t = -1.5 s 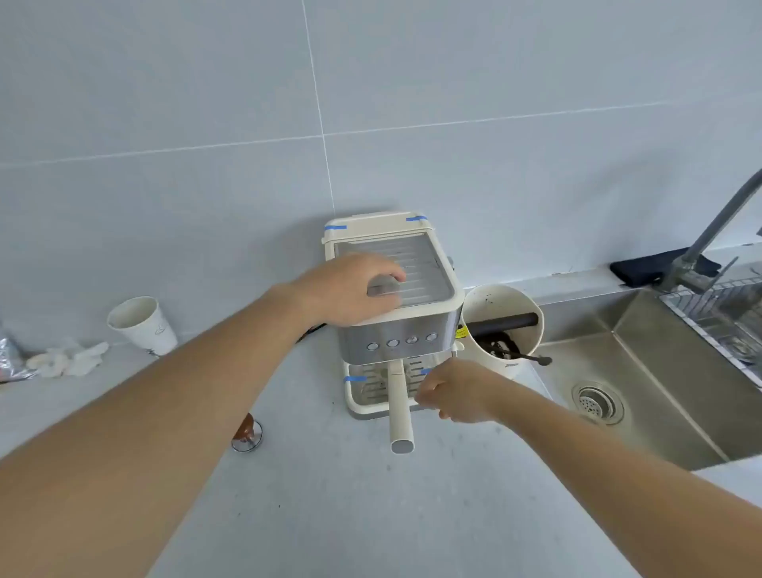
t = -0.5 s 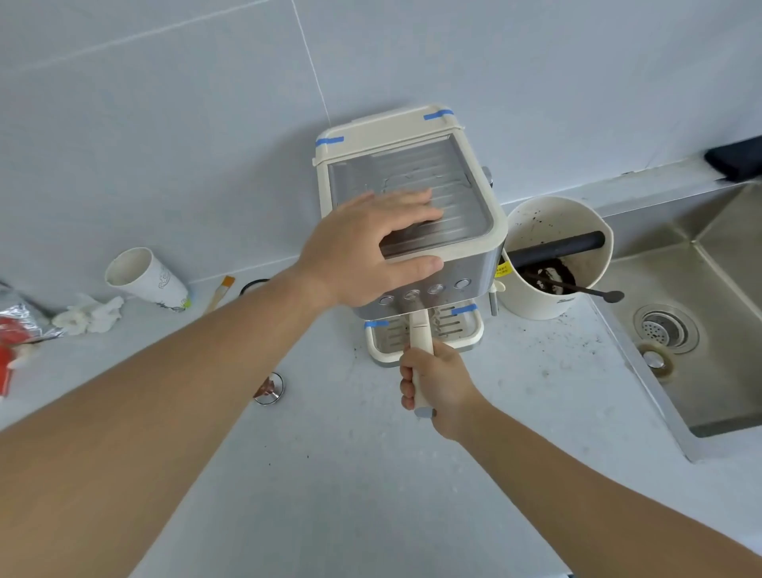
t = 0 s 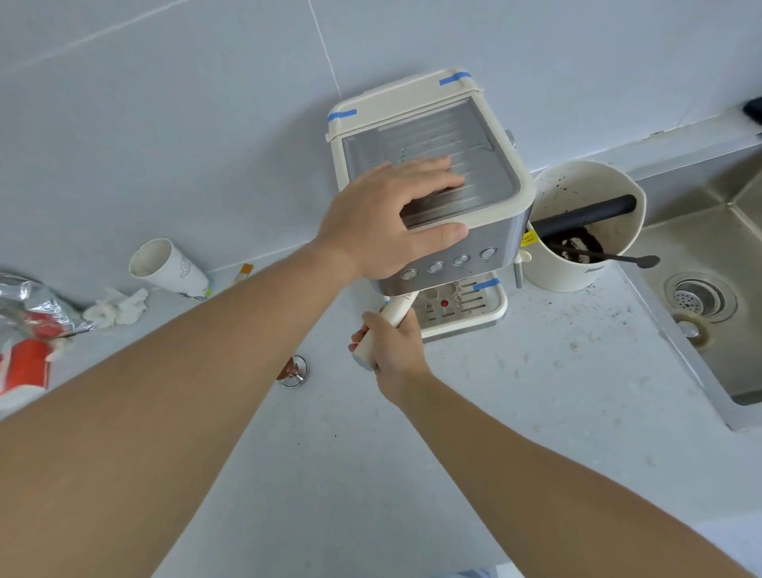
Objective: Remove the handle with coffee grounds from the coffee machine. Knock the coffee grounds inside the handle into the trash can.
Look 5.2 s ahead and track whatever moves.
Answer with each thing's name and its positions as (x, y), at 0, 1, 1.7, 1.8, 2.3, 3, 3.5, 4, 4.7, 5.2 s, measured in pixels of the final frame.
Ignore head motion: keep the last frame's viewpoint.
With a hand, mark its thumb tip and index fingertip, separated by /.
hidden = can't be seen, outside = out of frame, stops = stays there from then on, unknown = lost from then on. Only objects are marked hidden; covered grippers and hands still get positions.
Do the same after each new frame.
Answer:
portafilter with cream handle: (394, 313) (429, 363) (566, 379) (588, 371) (685, 281) (654, 224) (659, 206) (632, 192) (625, 187) (625, 196)
left hand: (462, 222)/(461, 173) (457, 226)/(461, 176) (460, 227)/(458, 175) (460, 226)/(458, 174) (488, 160)/(474, 151) (500, 153)/(476, 136) (497, 152)/(471, 139) stops
right hand: (365, 322)/(376, 314) (396, 401)/(410, 390) (562, 451)/(553, 428) (587, 447)/(573, 422) (678, 355)/(627, 324) (621, 276)/(618, 257) (647, 246)/(645, 249) (651, 230)/(638, 210) (646, 225)/(640, 195) (643, 232)/(637, 206)

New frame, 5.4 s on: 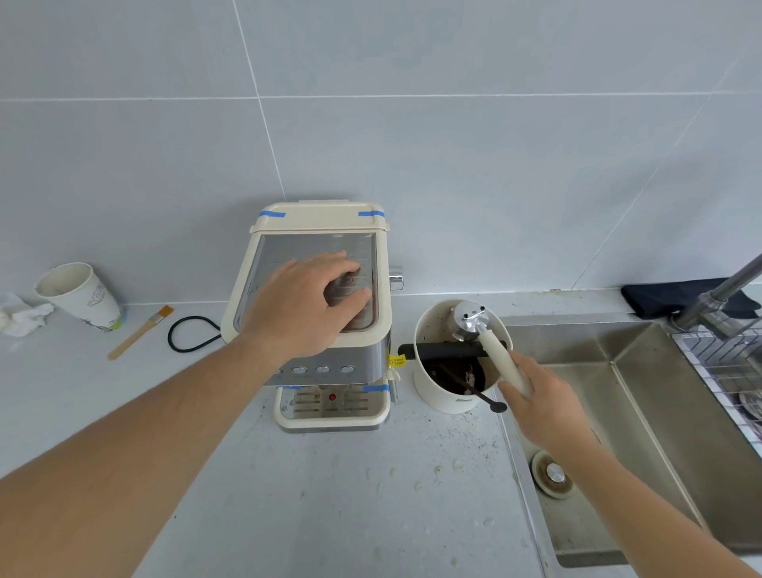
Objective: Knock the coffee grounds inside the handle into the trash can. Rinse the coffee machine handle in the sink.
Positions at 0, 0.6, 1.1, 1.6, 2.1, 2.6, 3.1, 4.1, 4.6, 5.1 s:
portafilter with cream handle: (492, 346) (489, 345) (492, 345) (524, 344) (510, 357) (538, 372) (666, 393) outside outside (756, 366)
left hand: (364, 288)/(359, 266) (364, 288)/(358, 267) (362, 290)/(358, 266) (366, 289)/(360, 265) (365, 290)/(359, 265) (413, 311)/(416, 301) (642, 355)/(649, 381) (758, 336)/outside outside (758, 360)/outside
right hand: (503, 380)/(506, 356) (501, 379)/(503, 359) (501, 381)/(505, 361) (514, 367)/(520, 361) (512, 377)/(491, 379) (545, 399)/(505, 386) (687, 431)/(623, 418) outside outside outside

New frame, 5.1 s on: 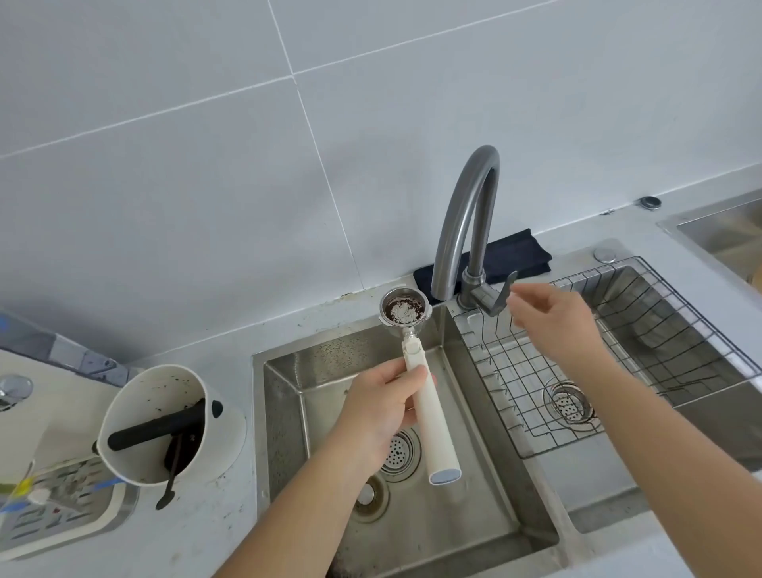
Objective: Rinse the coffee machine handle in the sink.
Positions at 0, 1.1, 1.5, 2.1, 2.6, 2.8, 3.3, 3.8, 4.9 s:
portafilter with cream handle: (420, 379) (431, 394) (436, 392) (439, 388) (437, 386) (431, 387) (429, 394) (435, 394) (445, 396)
left hand: (425, 371)/(436, 372) (438, 393)/(448, 385) (442, 390)/(451, 372) (441, 382)/(455, 372) (443, 375)/(453, 389) (438, 383)/(447, 392) (440, 397)/(445, 380) (441, 393)/(453, 383) (448, 389)/(466, 389)
right hand: (512, 298)/(506, 288) (512, 280)/(513, 276) stops

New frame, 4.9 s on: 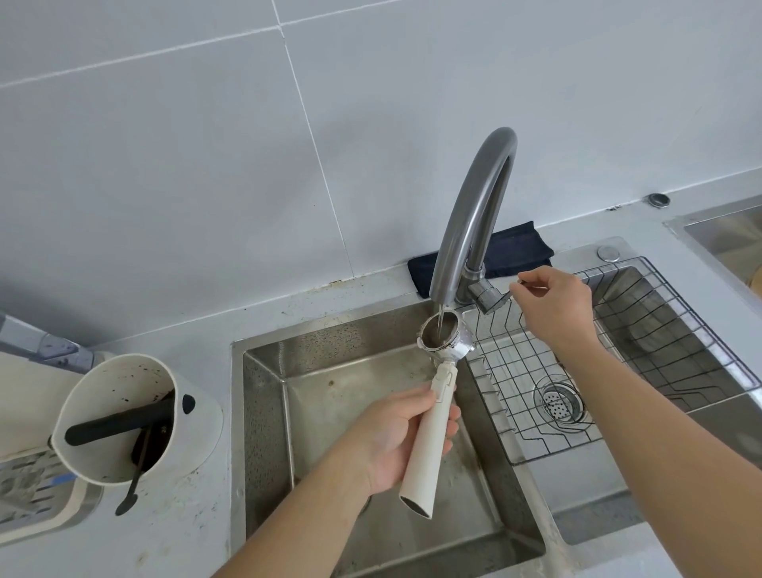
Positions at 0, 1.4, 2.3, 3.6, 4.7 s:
portafilter with cream handle: (438, 403) (407, 391) (398, 393) (436, 389) (396, 394)
left hand: (441, 397)/(461, 396) (405, 393)/(425, 371) (400, 399)/(419, 382) (443, 385)/(458, 380) (401, 394)/(416, 368)

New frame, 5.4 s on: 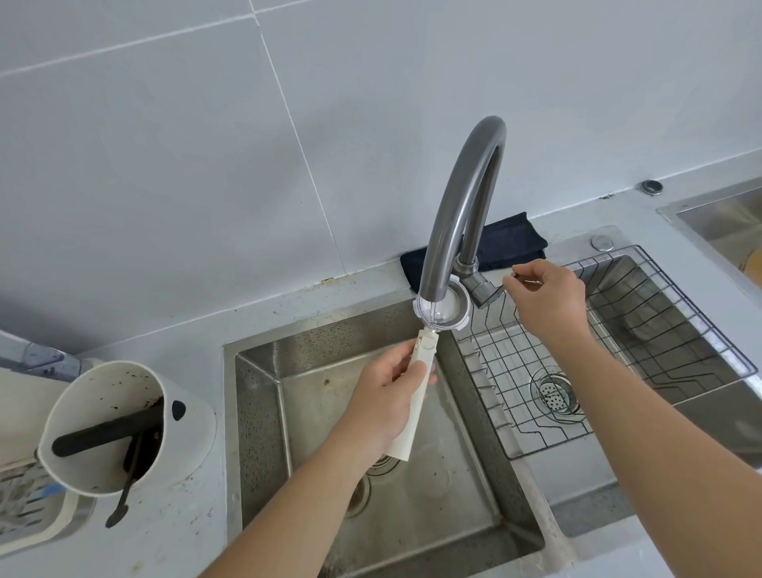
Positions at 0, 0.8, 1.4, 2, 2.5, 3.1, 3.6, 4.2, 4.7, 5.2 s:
portafilter with cream handle: (421, 360) (428, 349) (431, 331) (424, 371) (394, 400) (374, 369) (398, 371) (387, 377) (406, 394) (418, 388)
left hand: (428, 362)/(443, 341) (426, 342)/(441, 338) (432, 317)/(449, 324) (425, 359)/(439, 372) (406, 385)/(412, 403) (377, 370)/(393, 353) (404, 378)/(421, 360) (391, 378)/(408, 355) (411, 387)/(426, 382) (423, 383)/(433, 384)

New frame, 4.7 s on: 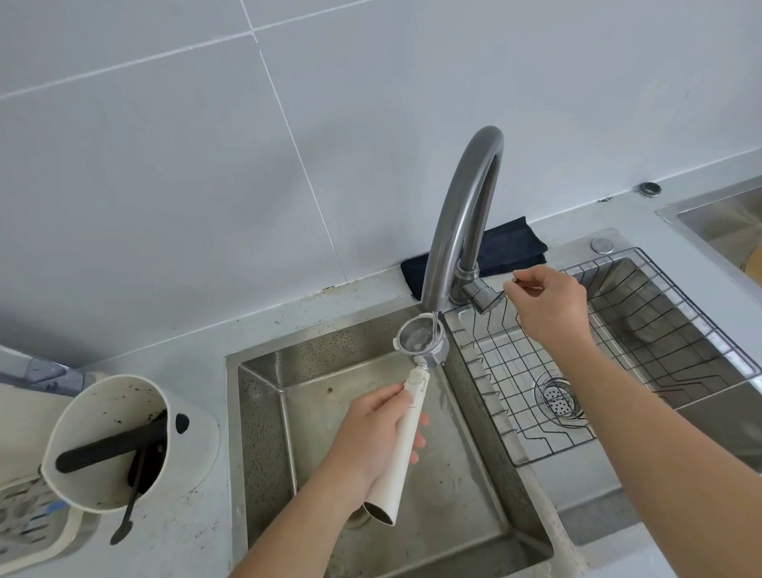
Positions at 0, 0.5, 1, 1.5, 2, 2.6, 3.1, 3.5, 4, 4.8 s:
portafilter with cream handle: (410, 403) (422, 397) (405, 397) (371, 382) (353, 381) (341, 389) (348, 423) (354, 446) (314, 460) (147, 520)
left hand: (415, 396)/(430, 390) (426, 391)/(436, 392) (413, 395)/(424, 377) (377, 395)/(386, 368) (357, 397)/(359, 360) (344, 406)/(346, 369) (353, 422)/(360, 395) (358, 439)/(368, 419) (322, 449)/(330, 435) (149, 508)/(163, 491)
right hand: (510, 282)/(513, 276) (510, 281)/(513, 277) (510, 281)/(513, 276) (508, 282)/(511, 275) (508, 279)/(511, 279) (504, 266)/(508, 266) (503, 265)/(507, 267) (506, 267)/(508, 267) (493, 314)/(483, 320) outside

